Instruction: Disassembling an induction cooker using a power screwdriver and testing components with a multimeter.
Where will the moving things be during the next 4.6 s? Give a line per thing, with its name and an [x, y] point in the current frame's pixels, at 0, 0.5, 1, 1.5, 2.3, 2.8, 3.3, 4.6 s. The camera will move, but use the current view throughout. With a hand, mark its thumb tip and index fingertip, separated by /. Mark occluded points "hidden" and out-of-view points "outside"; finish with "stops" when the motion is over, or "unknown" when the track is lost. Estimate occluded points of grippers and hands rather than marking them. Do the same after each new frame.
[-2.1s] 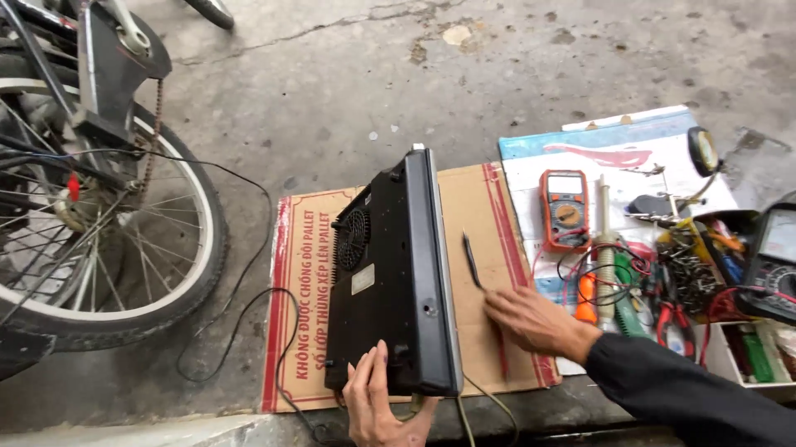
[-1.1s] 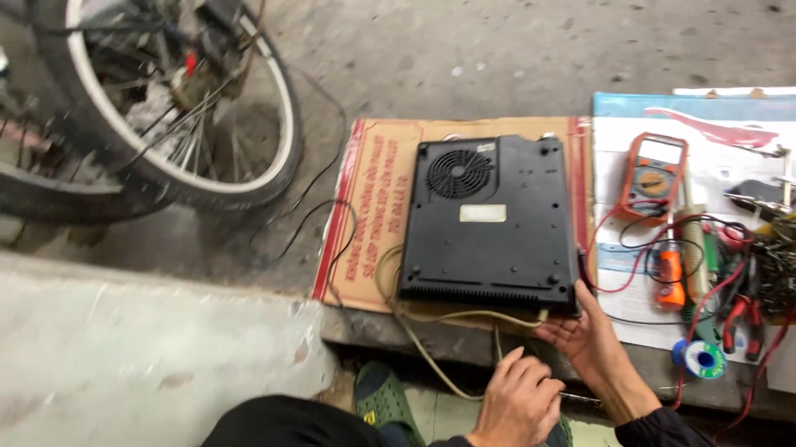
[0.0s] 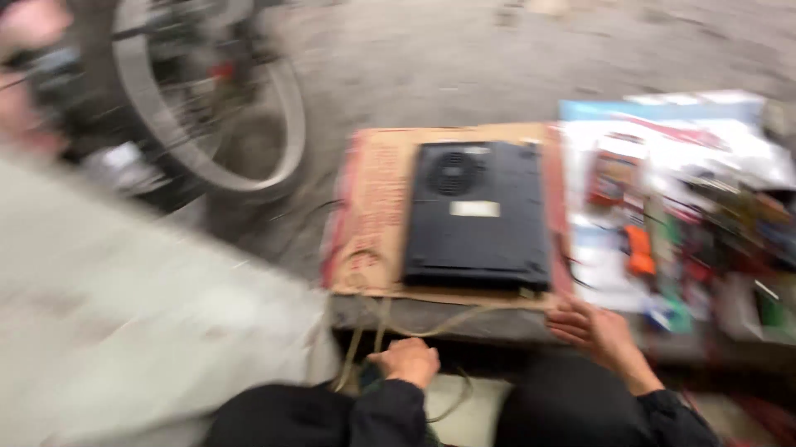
yellow and black power screwdriver: hidden outside outside outside [638, 275] [609, 251] [583, 231] [579, 224]
left hand: [425, 351]/[406, 349] [583, 178]/[594, 167] [466, 254]/[459, 250] [406, 258]/[399, 248] [435, 272]/[398, 243] stops
right hand: [577, 299]/[561, 309] outside outside unknown

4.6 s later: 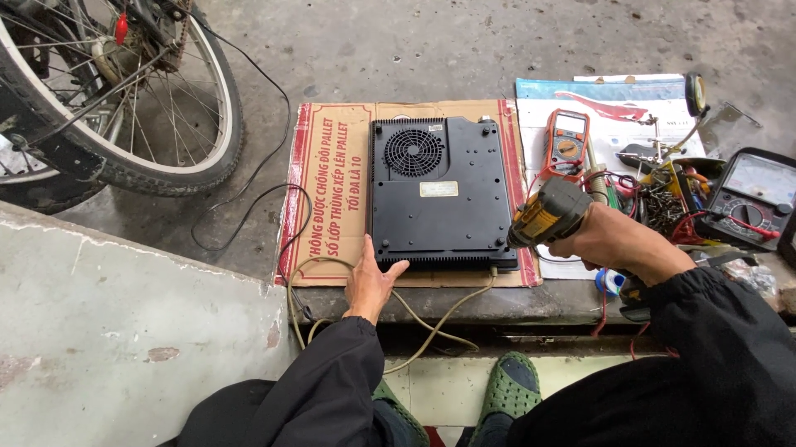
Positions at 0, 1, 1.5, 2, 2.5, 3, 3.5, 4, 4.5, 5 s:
yellow and black power screwdriver: [555, 215] [555, 218] [565, 228] [595, 230] [479, 210] [412, 217] [395, 220] [392, 220] [380, 221] [373, 232]
left hand: [405, 264]/[365, 237] [461, 259]/[459, 230] [499, 271]/[496, 241] [500, 249]/[498, 243] [333, 156]/[354, 183] [373, 266]/[372, 255] [380, 271]/[367, 252] [381, 269]/[370, 251] [381, 264]/[374, 255] [382, 267]/[373, 266]
right hand: [557, 257]/[551, 246] [538, 247]/[555, 250] [566, 269]/[567, 251] [592, 274]/[582, 246] [478, 261]/[471, 220] [405, 254]/[438, 246] [388, 257]/[423, 238] [398, 250]/[424, 234] [384, 256]/[409, 233] [392, 254]/[403, 234]

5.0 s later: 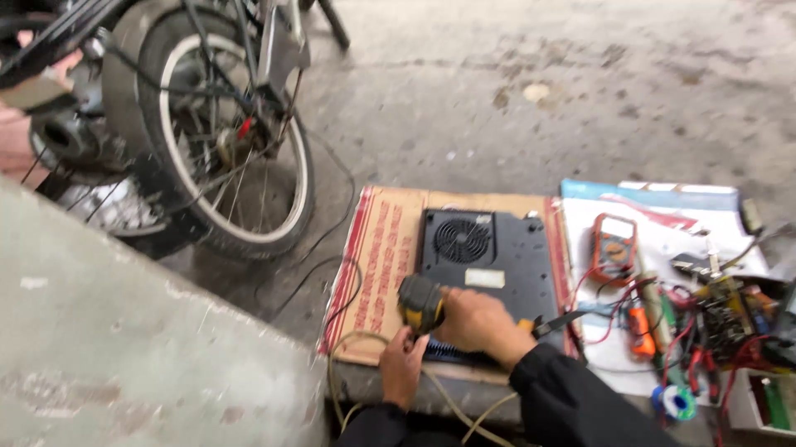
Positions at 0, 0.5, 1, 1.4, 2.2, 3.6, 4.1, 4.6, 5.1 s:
yellow and black power screwdriver: [423, 305] [416, 312] [442, 291] [457, 286] [483, 154] [470, 166] [462, 166] [453, 166] [440, 163]
left hand: [424, 340]/[416, 337] [421, 347]/[412, 352] [427, 330]/[417, 320] [430, 325]/[414, 310] [403, 209]/[413, 213] [414, 208]/[413, 204] stops
right hand: [439, 329]/[450, 311] [443, 340]/[448, 320] [449, 327]/[456, 305] [439, 324]/[468, 331] [472, 181]/[473, 182] [467, 189]/[471, 183] [461, 188]/[463, 184] [452, 186]/[455, 183] [449, 184]/[448, 183]

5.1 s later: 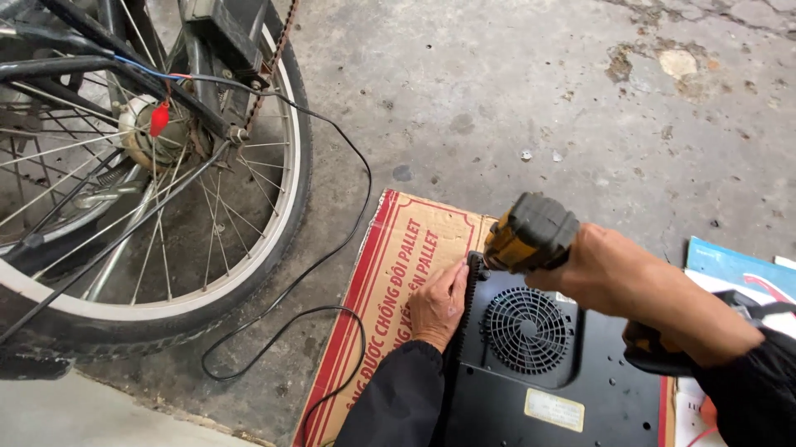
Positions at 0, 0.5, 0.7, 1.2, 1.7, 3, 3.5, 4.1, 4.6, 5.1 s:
yellow and black power screwdriver: [532, 236] [545, 240] [544, 244] [541, 249] [613, 312] outside [784, 379] [765, 371] [791, 373] [765, 365]
left hand: [463, 271]/[461, 261] [479, 286]/[480, 268] [484, 297]/[477, 271] [482, 296]/[471, 270] [512, 313]/[500, 289] [395, 341]/[407, 378] [402, 342]/[406, 382] [406, 347]/[408, 387] [410, 347]/[413, 384] [411, 348]/[414, 383]
right hand: [542, 287]/[537, 276] [522, 287]/[557, 304] [530, 288]/[555, 307] [518, 294]/[551, 312] [590, 394]/[587, 342] outside [752, 435]/[753, 401] [754, 436]/[745, 399] [766, 438]/[756, 407] [749, 429]/[741, 395]

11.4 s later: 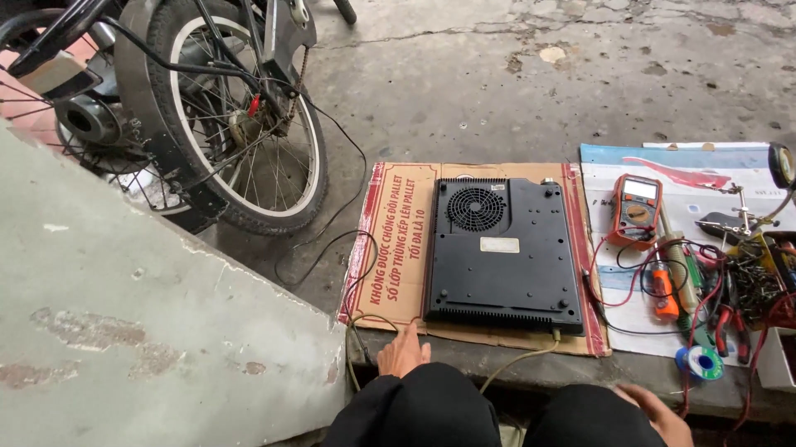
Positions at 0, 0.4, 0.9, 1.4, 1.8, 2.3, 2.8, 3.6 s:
black induction cooker: [502, 253] [501, 258] [531, 263] [554, 211] [504, 207] [510, 205] [516, 202] [523, 203]
left hand: [426, 347]/[413, 330] [437, 290]/[420, 287] [462, 286]/[444, 277] [508, 245]/[488, 234] [516, 183]/[492, 168] [524, 181]/[482, 173] [531, 190]/[491, 165] [545, 218]/[501, 180]

